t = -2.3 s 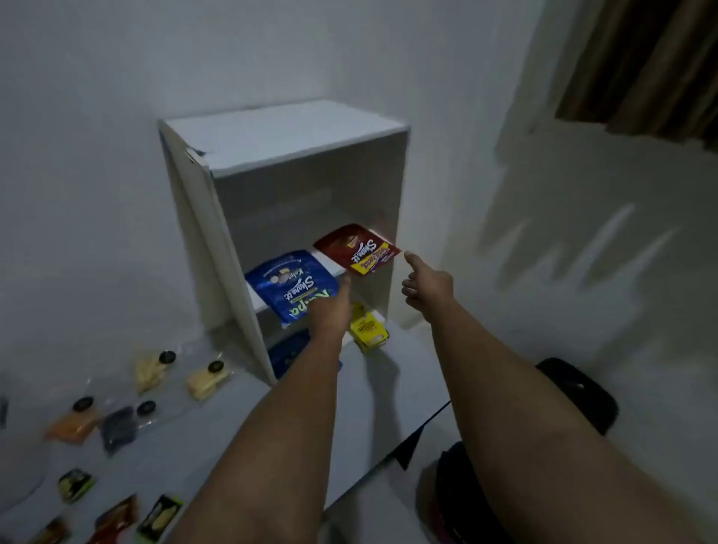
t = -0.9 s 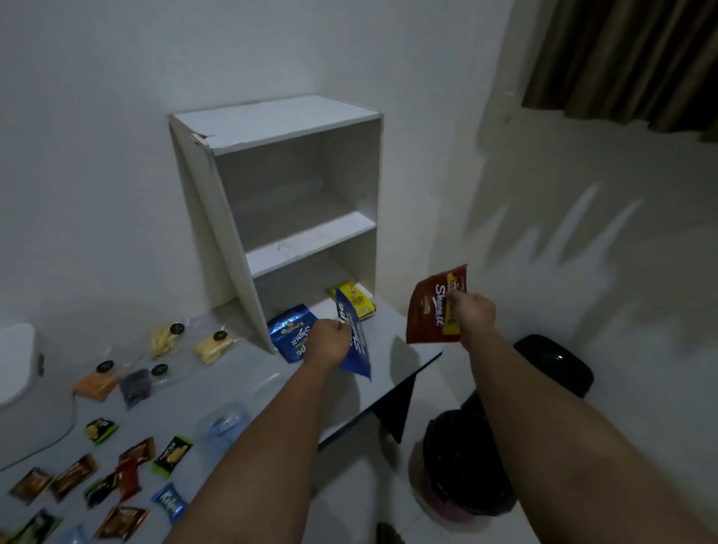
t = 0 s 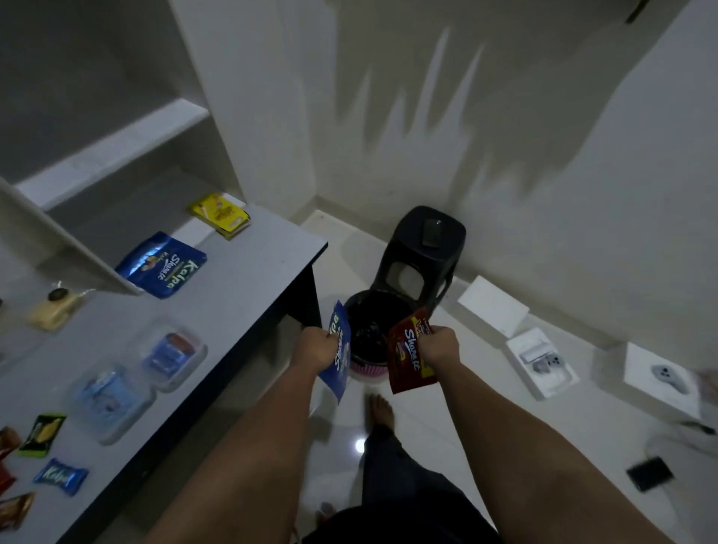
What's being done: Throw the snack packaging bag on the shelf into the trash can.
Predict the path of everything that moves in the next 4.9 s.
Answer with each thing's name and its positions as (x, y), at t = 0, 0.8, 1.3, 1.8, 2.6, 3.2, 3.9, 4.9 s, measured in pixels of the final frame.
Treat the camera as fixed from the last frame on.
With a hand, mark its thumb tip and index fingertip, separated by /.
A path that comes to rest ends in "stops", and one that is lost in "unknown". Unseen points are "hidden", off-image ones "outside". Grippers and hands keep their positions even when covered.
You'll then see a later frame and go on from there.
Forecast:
blue Kalpa snack bag: (337, 351) (370, 333) (370, 333) (370, 333) (370, 333) (370, 333) hidden hidden
blue Kalpa snack bag: (162, 265) (162, 265) (162, 265) (162, 265) (163, 263) (223, 238) (367, 277) hidden
yellow snack packet: (221, 213) (221, 213) (221, 213) (221, 213) (215, 206) (287, 214) (397, 274) hidden
left hand: (333, 338)/(329, 356) (359, 277)/(362, 280) (282, 248)/(285, 263) (189, 253)/(190, 261) (174, 274)/(143, 292) (218, 246)/(220, 253) (361, 280)/(360, 283) (169, 371)/(172, 385)
right hand: (424, 342)/(416, 343) (416, 271)/(411, 278) (350, 232)/(353, 241) (261, 205)/(263, 209) (208, 221)/(233, 213) (292, 221)/(302, 223) (403, 277)/(409, 279) (232, 337)/(237, 341)

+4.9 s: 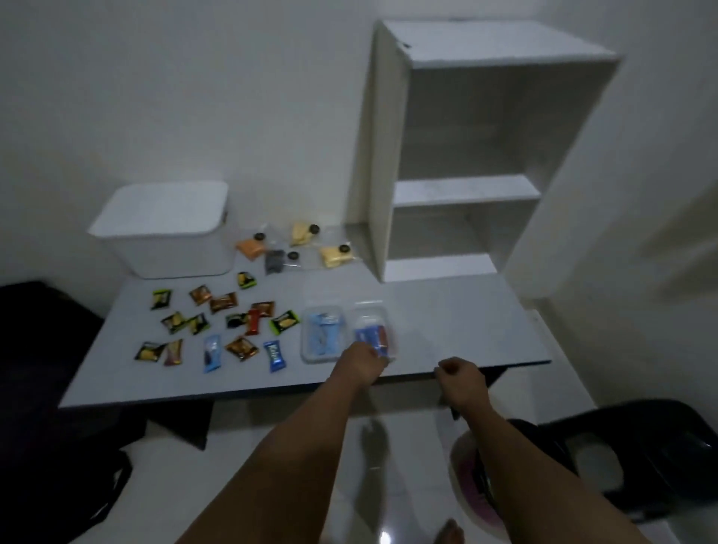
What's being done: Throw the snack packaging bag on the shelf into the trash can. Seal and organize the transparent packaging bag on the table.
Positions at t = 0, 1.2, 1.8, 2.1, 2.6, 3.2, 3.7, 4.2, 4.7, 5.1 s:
clear bag of orange snacks: (254, 245) (254, 245) (257, 237) (266, 221) (236, 235) (208, 246) (208, 259) (210, 249) (212, 259) (210, 263)
left hand: (386, 360)/(378, 369) (264, 240)/(257, 240) (261, 242)/(255, 237) (254, 216)/(256, 224) (226, 210)/(232, 215) (194, 212)/(202, 225) (194, 241)/(192, 247) (196, 240)/(185, 250) (190, 239)/(198, 251) (198, 259)/(200, 252)
right hand: (436, 375)/(436, 380) (280, 228)/(284, 229) (279, 230)/(279, 225) (266, 214)/(268, 211) (225, 201)/(227, 212) (199, 220)/(198, 226) (209, 241)/(208, 247) (209, 234)/(212, 239) (204, 241)/(204, 239) (210, 240)/(212, 236)

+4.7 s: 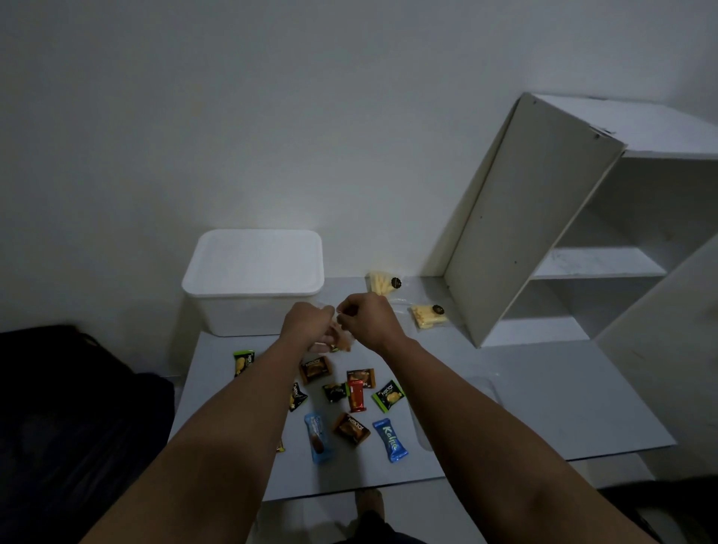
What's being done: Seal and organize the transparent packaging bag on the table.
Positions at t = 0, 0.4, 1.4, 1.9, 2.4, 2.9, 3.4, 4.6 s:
clear bag of orange snacks: (341, 334) (336, 338) (331, 340) (333, 335) (329, 327) (342, 322) (347, 322) (354, 328)
left hand: (327, 314)/(331, 326) (338, 339)/(330, 326) (326, 299)/(326, 306) (327, 297)/(332, 304) (325, 289)/(328, 296) (315, 287)/(325, 295) (333, 282)/(337, 291) (341, 291)/(351, 302)
right hand: (343, 316)/(340, 314) (348, 315)/(346, 309) (354, 306)/(349, 310) (345, 303)/(345, 307) (350, 296)/(350, 300) (363, 287)/(364, 292) (359, 288)/(359, 291) (362, 294)/(365, 300)

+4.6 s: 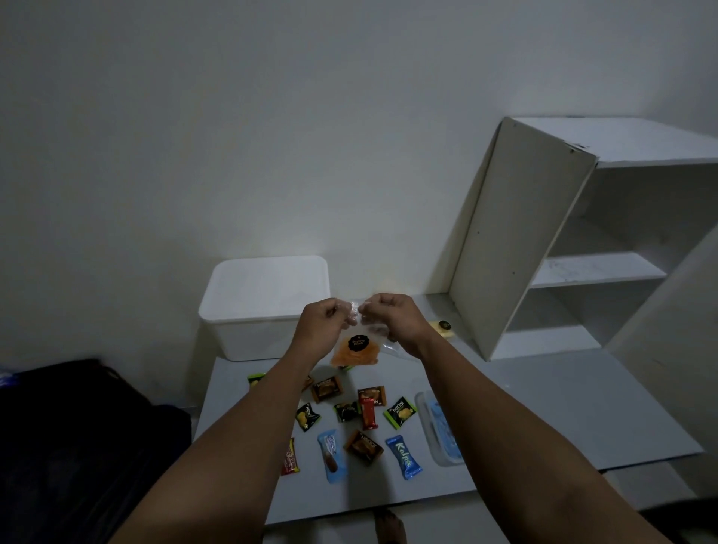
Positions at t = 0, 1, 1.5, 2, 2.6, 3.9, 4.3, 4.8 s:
clear bag of orange snacks: (358, 341) (358, 343) (347, 355) (343, 351) (345, 345) (350, 315) (346, 313) (363, 328)
left hand: (345, 307)/(354, 317) (324, 297)/(323, 320) (331, 326)/(340, 333) (332, 322)/(340, 330) (343, 307)/(344, 319) (344, 292)/(346, 304) (340, 302)/(342, 298) (356, 288)/(360, 293)
right hand: (364, 309)/(366, 314) (368, 309)/(362, 313) (346, 320)/(342, 327) (350, 323)/(349, 329) (355, 314)/(351, 322) (355, 307)/(352, 303) (360, 301)/(356, 304) (390, 299)/(386, 301)

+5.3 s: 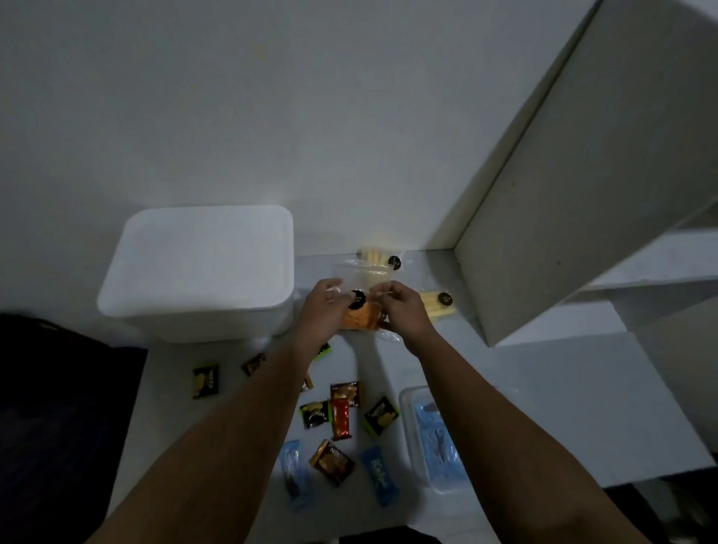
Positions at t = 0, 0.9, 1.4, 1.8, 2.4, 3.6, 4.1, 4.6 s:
clear bag of orange snacks: (358, 303) (321, 248) stops
clear bag of yellow snack sticks: (385, 262) (385, 262) (402, 266) (411, 263) (394, 309) (365, 403) (452, 417) (472, 428)
left hand: (353, 292)/(344, 282) (349, 272)/(343, 271) (395, 274)/(394, 273) (401, 273)/(395, 265) (376, 272)/(380, 292) (332, 348)/(345, 337) (445, 358)/(445, 368) (471, 381)/(471, 385)
right hand: (378, 298)/(371, 296) (389, 244)/(381, 241) (433, 268)/(441, 265) (446, 256)/(452, 257) (385, 286)/(386, 285) (402, 354)/(378, 373) (486, 369)/(478, 362) (513, 385)/(508, 384)

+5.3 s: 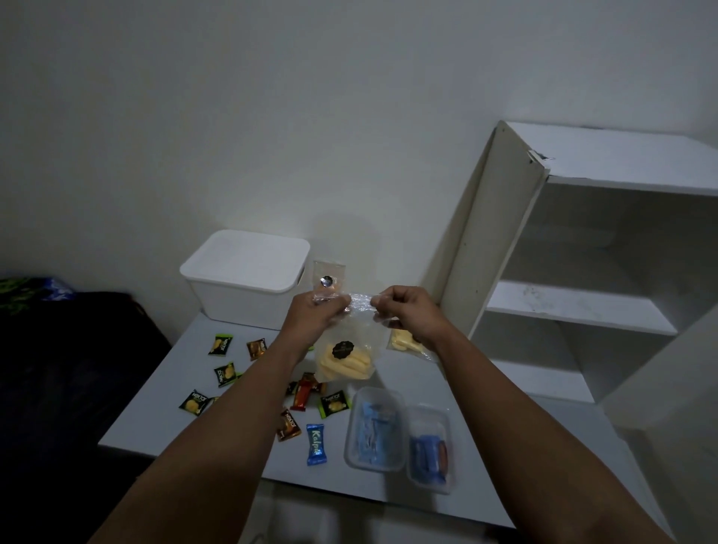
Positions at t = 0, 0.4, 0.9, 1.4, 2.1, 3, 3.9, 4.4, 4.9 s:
clear bag of yellow snack sticks: (349, 342) (326, 322) (293, 304) (272, 312) (255, 313) (261, 305) (246, 297) (258, 293) (258, 293)
left hand: (347, 299)/(347, 299) (322, 280)/(318, 280) (296, 265)/(296, 266) (284, 273)/(287, 276) (263, 268)/(267, 275) (243, 261)/(243, 265) (254, 270)/(247, 280) (260, 269)/(251, 275) (266, 252)/(258, 264)
right hand: (374, 303)/(375, 309) (356, 281)/(358, 287) (318, 268)/(318, 273) (294, 278)/(292, 282) (275, 274)/(281, 283) (281, 271)/(285, 281) (262, 267)/(260, 271) (272, 265)/(272, 272) (267, 280)/(264, 278)

